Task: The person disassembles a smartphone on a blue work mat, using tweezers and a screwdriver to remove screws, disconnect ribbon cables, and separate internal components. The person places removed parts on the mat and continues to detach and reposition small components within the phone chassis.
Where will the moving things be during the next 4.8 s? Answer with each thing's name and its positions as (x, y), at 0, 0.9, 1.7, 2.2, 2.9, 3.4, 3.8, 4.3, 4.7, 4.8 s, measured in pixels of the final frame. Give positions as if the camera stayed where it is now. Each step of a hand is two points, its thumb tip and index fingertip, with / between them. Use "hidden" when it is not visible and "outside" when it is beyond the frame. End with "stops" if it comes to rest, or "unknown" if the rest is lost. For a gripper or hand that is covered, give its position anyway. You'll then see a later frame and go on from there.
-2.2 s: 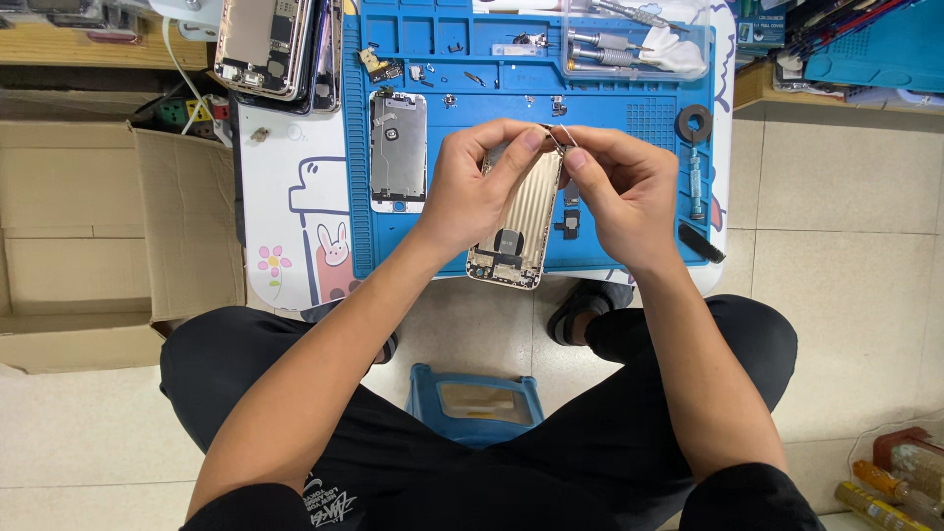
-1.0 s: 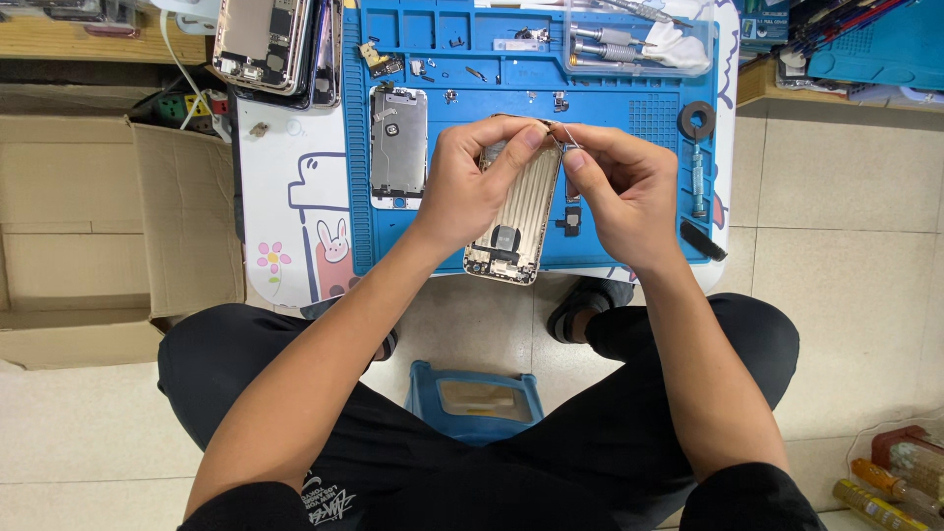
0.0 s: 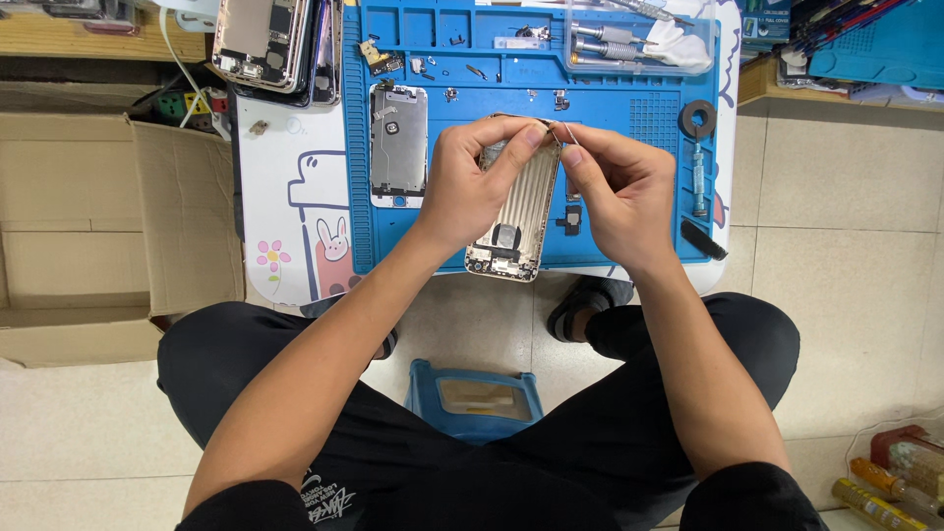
curved metal tweezers: (578, 145) (579, 145) (575, 148) (575, 149) (586, 133) (607, 172) (610, 173) (618, 162) (610, 149) (615, 150)
left hand: (540, 126)/(557, 134) (541, 129)/(559, 140) (541, 119)/(558, 144) (540, 126)/(557, 146) (542, 119)/(557, 145) (537, 129)/(551, 149) (538, 135)/(552, 150) (552, 140)/(565, 158) (549, 125)/(561, 146) (550, 118)/(559, 136)
right hand: (565, 149)/(553, 123) (562, 147)/(551, 123) (556, 151)/(545, 128) (558, 150)/(548, 129) (597, 134)/(584, 121) (571, 153)/(560, 141) (574, 147)/(559, 142) (559, 158)/(573, 123) (552, 150)/(557, 127) (556, 146)/(559, 125)

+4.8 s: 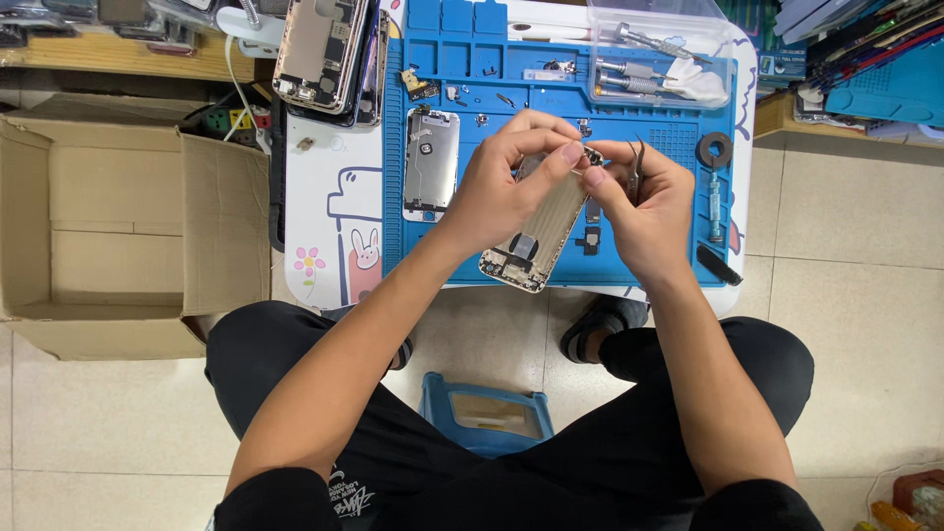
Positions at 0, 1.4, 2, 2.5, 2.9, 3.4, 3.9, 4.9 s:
gold smartphone chassis: (541, 215) (600, 174) (575, 190) (598, 216) (596, 214) (591, 214) (587, 212) (576, 208)
curved metal tweezers: (636, 174) (704, 155) (669, 157) (661, 151) (657, 142) (653, 140) (659, 142) (657, 150)
left hand: (578, 144)/(585, 160) (465, 100)/(463, 92) (566, 127)/(577, 113) (588, 188)/(590, 138) (580, 184)/(578, 138) (585, 182)/(586, 134) (581, 179)/(584, 136) (583, 177)/(591, 123)
right hand: (581, 169)/(583, 150) (662, 142)/(665, 126) (627, 143)/(628, 126) (625, 141)/(614, 132) (628, 136)/(602, 132) (629, 140)/(606, 133) (634, 141)/(610, 130) (624, 149)/(606, 126)

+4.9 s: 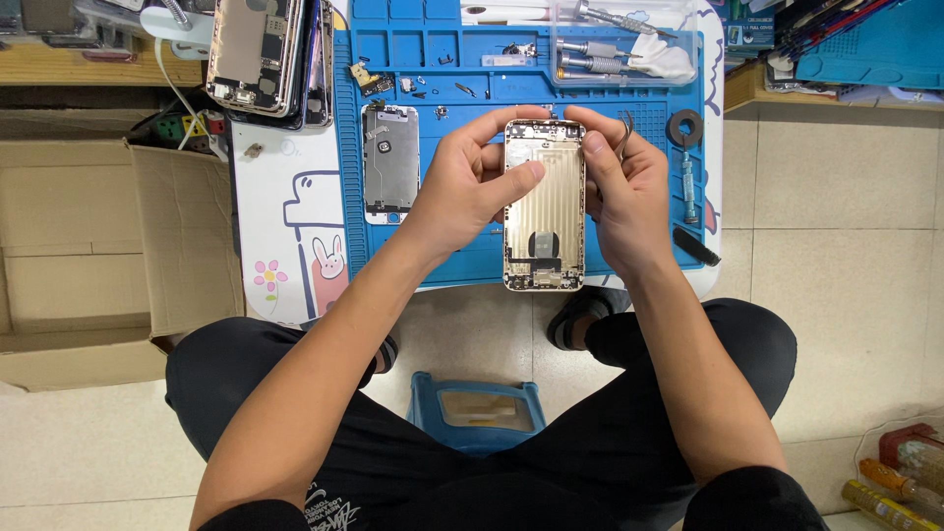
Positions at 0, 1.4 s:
gold smartphone chassis: (544, 205) (517, 202)
curved metal tweezers: (624, 139) (586, 159)
left hand: (548, 173)/(552, 115) (515, 155)/(526, 126)

